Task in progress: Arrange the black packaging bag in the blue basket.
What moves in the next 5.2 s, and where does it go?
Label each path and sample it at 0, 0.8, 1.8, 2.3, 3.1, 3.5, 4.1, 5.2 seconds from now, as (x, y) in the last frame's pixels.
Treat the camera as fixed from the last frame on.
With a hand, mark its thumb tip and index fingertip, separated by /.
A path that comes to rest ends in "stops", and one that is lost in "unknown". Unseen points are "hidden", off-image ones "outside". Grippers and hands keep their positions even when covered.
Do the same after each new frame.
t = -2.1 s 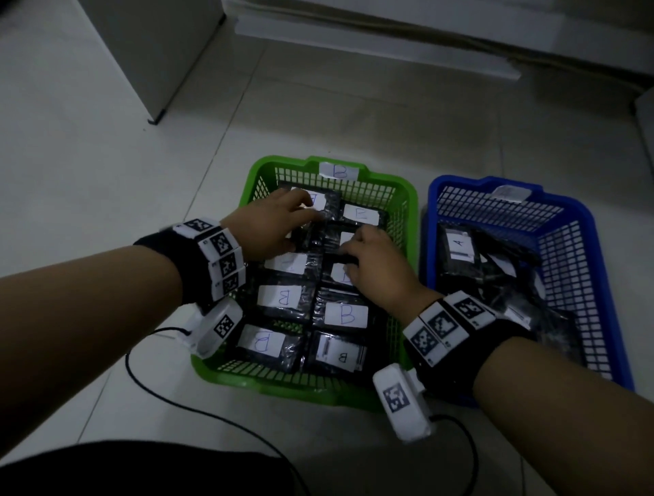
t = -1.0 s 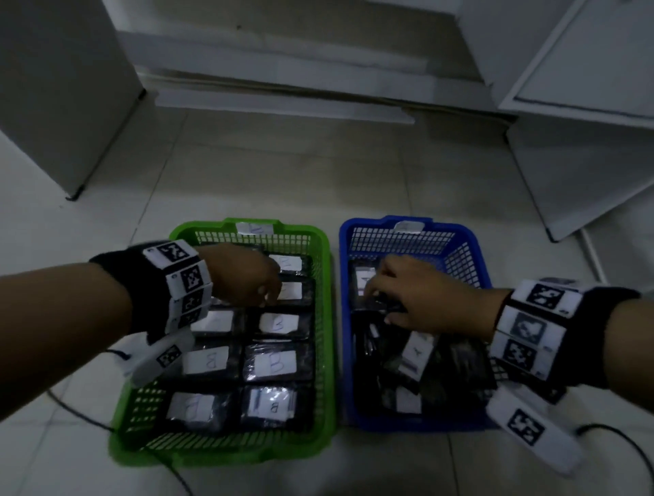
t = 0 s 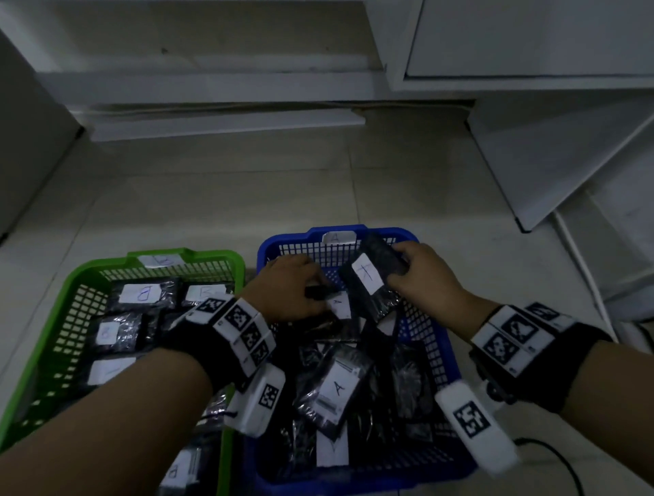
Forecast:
black bag with A label: hidden (340, 315) (340, 315) (340, 315) (340, 315) (318, 296) hidden (381, 334)
black bag with A label: (370, 274) (358, 271) (348, 282) hidden hidden hidden (362, 291) (373, 294)
black bag with A label: (308, 300) (327, 299) (308, 286) (318, 276) (312, 260) (312, 266) (337, 269) (362, 272)
left hand: (336, 307)/(325, 284) (332, 303)/(345, 294) (307, 309)/(309, 274) (313, 297)/(309, 271) (305, 287)/(300, 265) (302, 290)/(301, 268) (332, 289)/(329, 269) (343, 299)/(341, 274)
right hand: (387, 273)/(389, 257) (379, 276)/(365, 261) (373, 291)/(350, 269) (354, 295)/(354, 301) (351, 301)/(339, 287) (351, 295)/(339, 287) (362, 332)/(364, 317) (385, 287)/(371, 275)

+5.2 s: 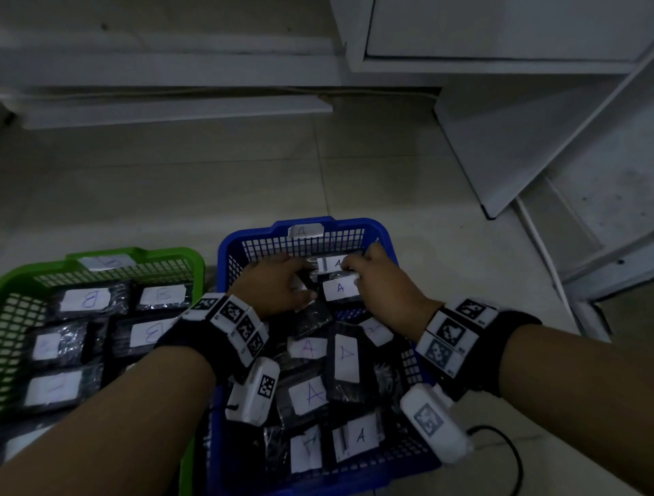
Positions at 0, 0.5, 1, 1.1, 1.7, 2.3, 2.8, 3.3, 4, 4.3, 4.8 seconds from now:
black bag with A label: (331, 265) (333, 266) (329, 260) (333, 254) hidden hidden (275, 269) (312, 286) (292, 286) (296, 290) (296, 296)
black bag with A label: hidden (303, 310) (304, 307) (302, 304) (335, 264) (361, 248) (324, 252) (326, 258) (324, 263) (334, 265) (309, 268)
left hand: (312, 293)/(310, 267) (308, 312)/(307, 274) (296, 282)/(305, 271) (294, 272)/(303, 265) (307, 245)/(308, 256) (330, 259)/(318, 251) (256, 237)/(264, 240) (296, 255)/(299, 269) (296, 297)/(286, 263) (296, 314)/(290, 259) (289, 293)/(278, 270)
right hand: (355, 279)/(340, 268) (351, 311)/(341, 278) (357, 280)/(336, 265) (356, 274)/(335, 256) (367, 259)/(353, 242) (400, 243)/(385, 227) (369, 254)/(348, 252) (361, 277)/(344, 258) (338, 264)/(340, 259) (351, 269)/(353, 261) (328, 265)/(329, 261)

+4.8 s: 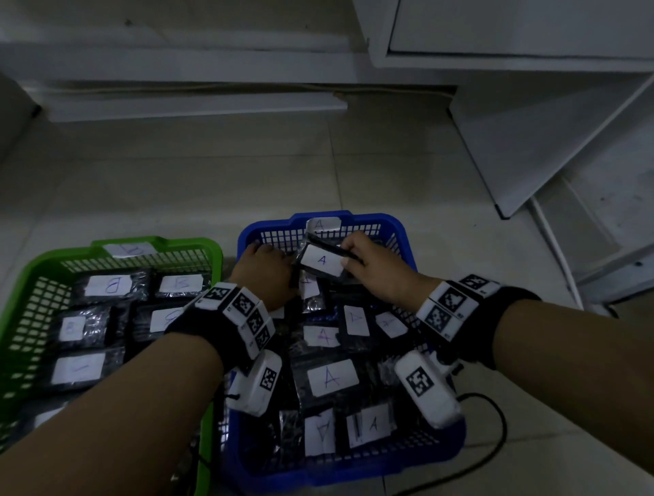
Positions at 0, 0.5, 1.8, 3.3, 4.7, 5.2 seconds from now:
black bag with A label: (310, 288) (304, 280) (289, 283) (274, 249) (293, 270) (290, 273)
black bag with A label: (324, 261) (327, 254) (342, 255) stops
left hand: (303, 285)/(293, 263) (304, 286)/(278, 265) (280, 261)/(277, 248) (249, 260)/(249, 236) (262, 277)/(276, 262) (269, 279)/(280, 267)
right hand: (343, 259)/(344, 254) (347, 252)/(350, 252) (301, 297)/(304, 302) (291, 272)/(283, 269) (299, 283)/(306, 263) (312, 283)/(311, 287)

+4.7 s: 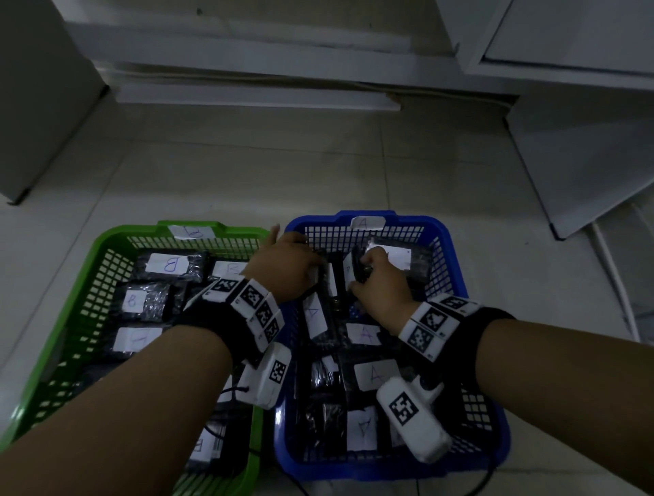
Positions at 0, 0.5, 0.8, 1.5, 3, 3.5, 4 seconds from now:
black bag with A label: (363, 334) (363, 334) (363, 334) (363, 334) (377, 332) (374, 269) (393, 260)
black bag with A label: (394, 259) (394, 259) (384, 255) (379, 255) (387, 254) hidden hidden
black bag with A label: (314, 316) (314, 316) (314, 316) hidden (319, 317) (321, 243) (338, 255)
left hand: (314, 273)/(326, 259) (320, 275)/(330, 264) (321, 270)/(330, 261) (344, 291)/(355, 290) (312, 297)/(326, 290) (305, 241)/(314, 237) (330, 271)/(337, 262)
right hand: (349, 282)/(358, 264) (360, 284)/(361, 288) (385, 266)/(377, 270) (401, 268)/(385, 251) (368, 333)/(368, 308) (380, 267)/(375, 271) (403, 243)/(389, 232)

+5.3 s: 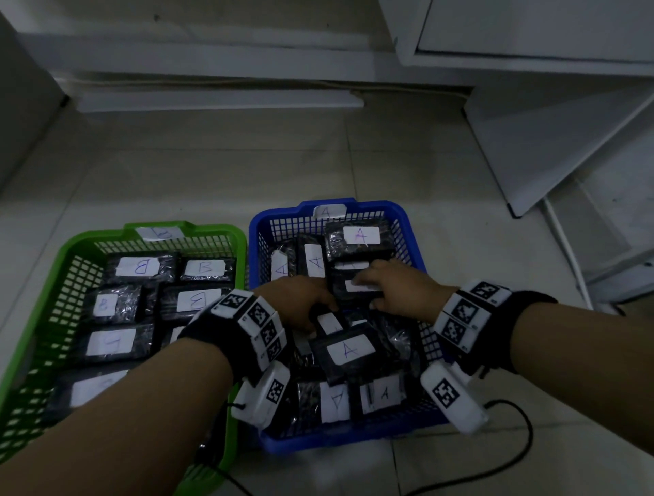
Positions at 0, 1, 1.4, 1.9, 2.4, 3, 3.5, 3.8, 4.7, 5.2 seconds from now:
black bag with A label: (349, 350) (349, 350) (349, 350) (349, 350) (349, 350) (331, 354) (365, 296) (369, 294) (372, 302) (372, 302)
black bag with A label: (361, 286) (376, 287) (364, 302) (359, 289) (361, 293) (369, 287) hidden hidden hidden hidden
black bag with A label: (329, 323) (328, 333) (306, 264) (300, 254) (309, 249) (303, 252) stops
small black bag with A label: hidden hidden hidden hidden hidden hidden (363, 342) (363, 342) (371, 349) (388, 314)
left hand: (312, 331)/(337, 305) (313, 334)/(325, 305) (290, 243)/(296, 237) (284, 259)/(286, 241) (295, 265)/(298, 262) (314, 333)/(316, 313) (327, 288)/(323, 291) (338, 299)/(336, 297) (346, 334)/(351, 330) (350, 297)/(344, 292)
right hand: (371, 307)/(353, 278) (392, 275)/(392, 272) (375, 321)/(372, 305) (376, 315)/(360, 287) (383, 308)/(367, 294) (348, 358)/(351, 324) (380, 296)/(371, 274) (387, 310)/(375, 286) (393, 358)/(377, 325) (392, 274)/(386, 282)

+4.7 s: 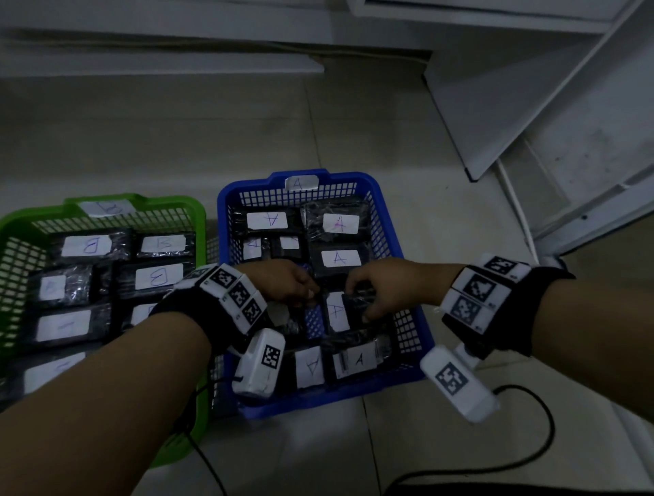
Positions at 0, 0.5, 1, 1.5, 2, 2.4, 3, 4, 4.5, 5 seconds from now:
shiny black bag with white label: hidden (313, 265) (289, 227) (268, 214) (288, 246) (287, 241) (287, 237) (305, 243) (314, 244) (303, 266)
small black bag with A label: (338, 311) (352, 276) (318, 281) (294, 248) hidden hidden hidden hidden hidden hidden
black bag with A label: hidden hidden (336, 311) (336, 311) (336, 308) (334, 305) hidden (346, 292) (362, 292) (346, 295)
left hand: (313, 298)/(319, 295) (315, 260)/(310, 257) (293, 245)/(273, 228) (276, 247)/(256, 211) (272, 267)/(268, 234) (274, 260)/(264, 230) (279, 262)/(268, 229) (323, 290)/(309, 272) (325, 260)/(312, 240) (304, 300)/(314, 250)
right hand: (359, 316)/(344, 287) (354, 235)/(349, 245) (334, 261)/(335, 254) (303, 259)/(290, 250) (327, 314)/(350, 298) (334, 319)/(348, 288) (351, 314)/(337, 299) (378, 276)/(368, 278) (362, 283)/(351, 275) (366, 301)/(354, 285)

